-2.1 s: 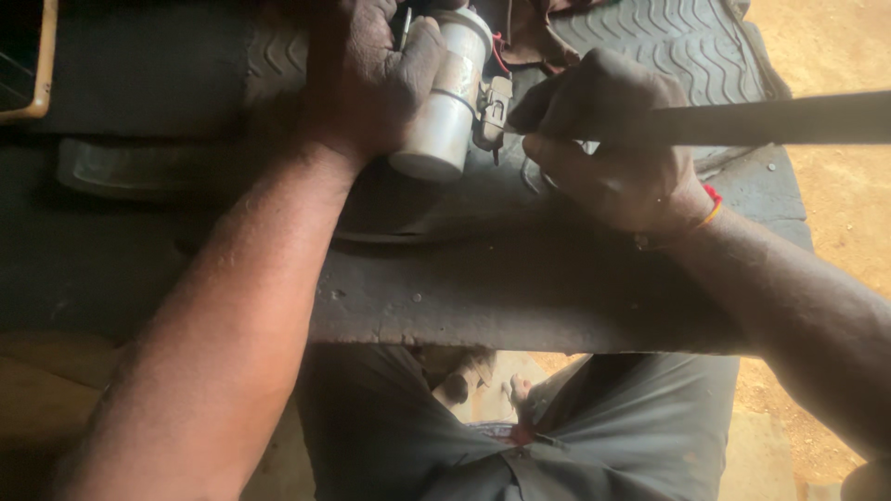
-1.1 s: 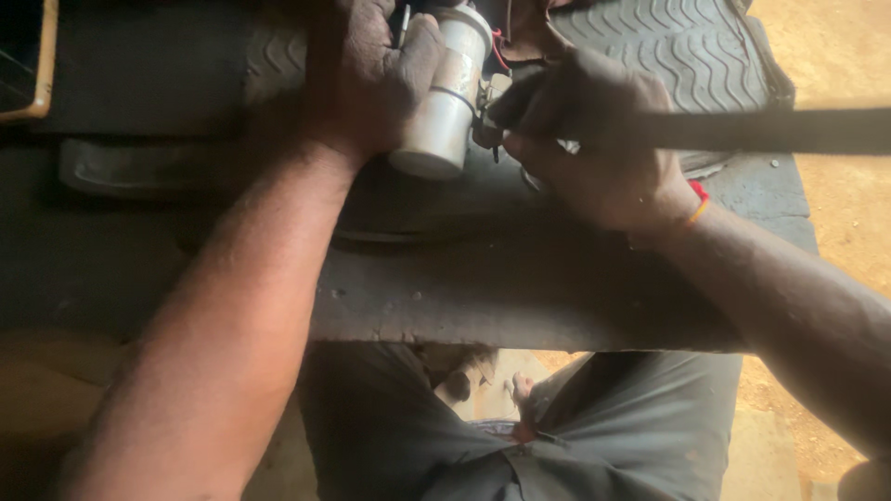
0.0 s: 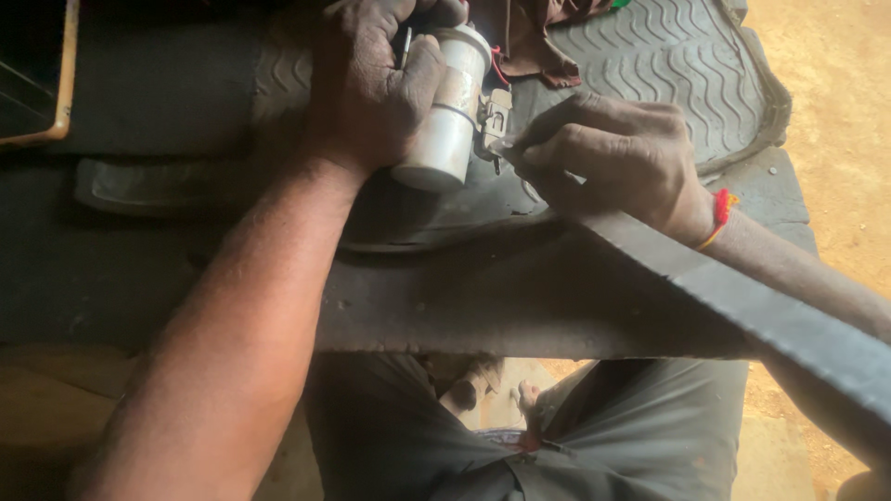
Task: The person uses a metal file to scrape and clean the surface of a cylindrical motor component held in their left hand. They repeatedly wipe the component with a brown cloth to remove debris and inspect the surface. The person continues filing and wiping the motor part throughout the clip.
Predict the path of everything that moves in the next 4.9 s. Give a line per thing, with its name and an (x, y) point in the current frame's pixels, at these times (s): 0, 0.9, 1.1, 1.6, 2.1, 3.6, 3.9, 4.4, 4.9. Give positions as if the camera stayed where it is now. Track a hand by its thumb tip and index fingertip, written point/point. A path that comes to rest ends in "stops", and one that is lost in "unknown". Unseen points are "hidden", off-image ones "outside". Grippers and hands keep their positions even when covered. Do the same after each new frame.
long flat metal saw blade: (696, 276) (698, 275) (678, 302) (625, 305) (623, 311) (657, 44) (633, 41) (693, 67) (687, 91)
right hand: (519, 152)/(539, 161) (511, 126)/(525, 134) (518, 133)/(529, 135) (519, 134)/(518, 130) (527, 141)/(530, 139) (555, 101)/(543, 92) (550, 103)/(550, 92) (540, 126)/(541, 121) (523, 153)/(527, 136)

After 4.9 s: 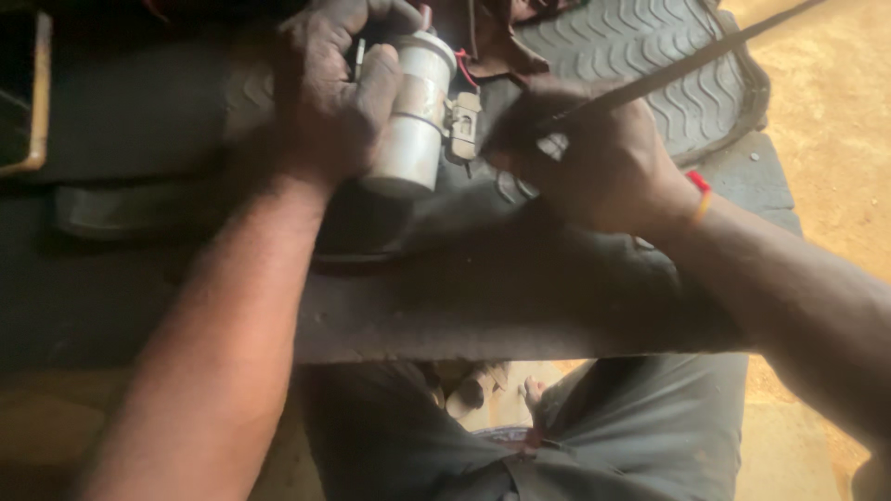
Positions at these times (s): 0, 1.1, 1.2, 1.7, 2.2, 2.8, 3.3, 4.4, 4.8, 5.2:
silver cylindrical motor component with bracket: (415, 114) (415, 113) (415, 113) (422, 116) (415, 116) (378, 91) (375, 84) (426, 108) (424, 114) (419, 114)
long flat metal saw blade: (661, 78) (688, 80) (684, 68) (700, 113) (669, 52) (682, 26) (725, 36) (667, 53) (661, 53) (659, 63)
left hand: (382, 56)/(410, 21) (389, 59)/(413, 30) (385, 60)/(411, 28) (389, 61)/(415, 32) (383, 57)/(411, 26) (340, 35)/(356, 2) (338, 31)/outside (392, 47)/(421, 24) (395, 46)/(422, 33) (392, 47)/(418, 37)
right hand: (501, 152)/(503, 135) (506, 113)/(510, 108) (503, 116)/(510, 112) (510, 138)/(508, 137) (520, 106)/(521, 89) (546, 72)/(538, 56) (538, 70)/(519, 34) (528, 100)/(518, 85) (531, 109)/(528, 92) (520, 118)/(512, 106)

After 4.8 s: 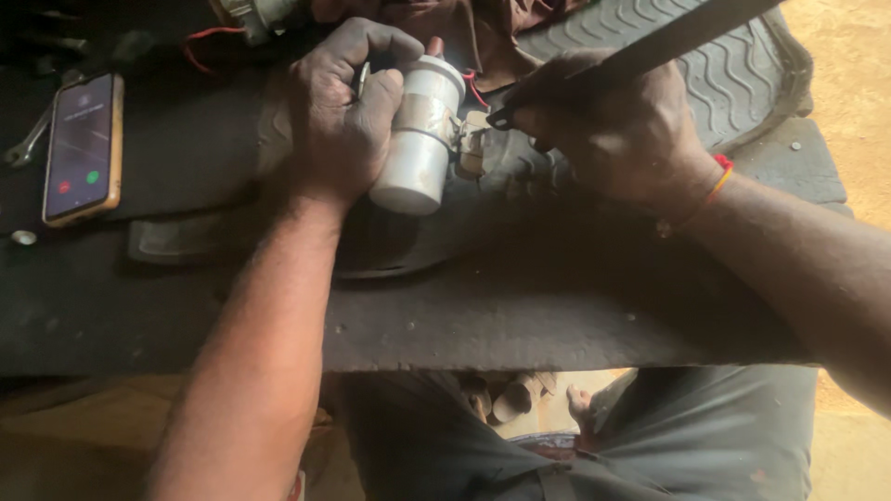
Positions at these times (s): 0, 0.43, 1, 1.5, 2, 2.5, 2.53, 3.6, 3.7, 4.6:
long flat metal saw blade: (654, 49) (651, 60) (615, 44) (609, 38) (599, 36) (590, 35) (587, 37) (599, 27) (592, 31) (571, 36)
right hand: (523, 121)/(519, 104) (511, 130)/(504, 119) (506, 141)/(501, 130) (509, 121)/(501, 113) (509, 126)/(498, 118) (503, 126)/(495, 120) (503, 125)/(495, 118) (514, 116)/(510, 112) (516, 110)/(515, 107) (491, 106)/(487, 97)

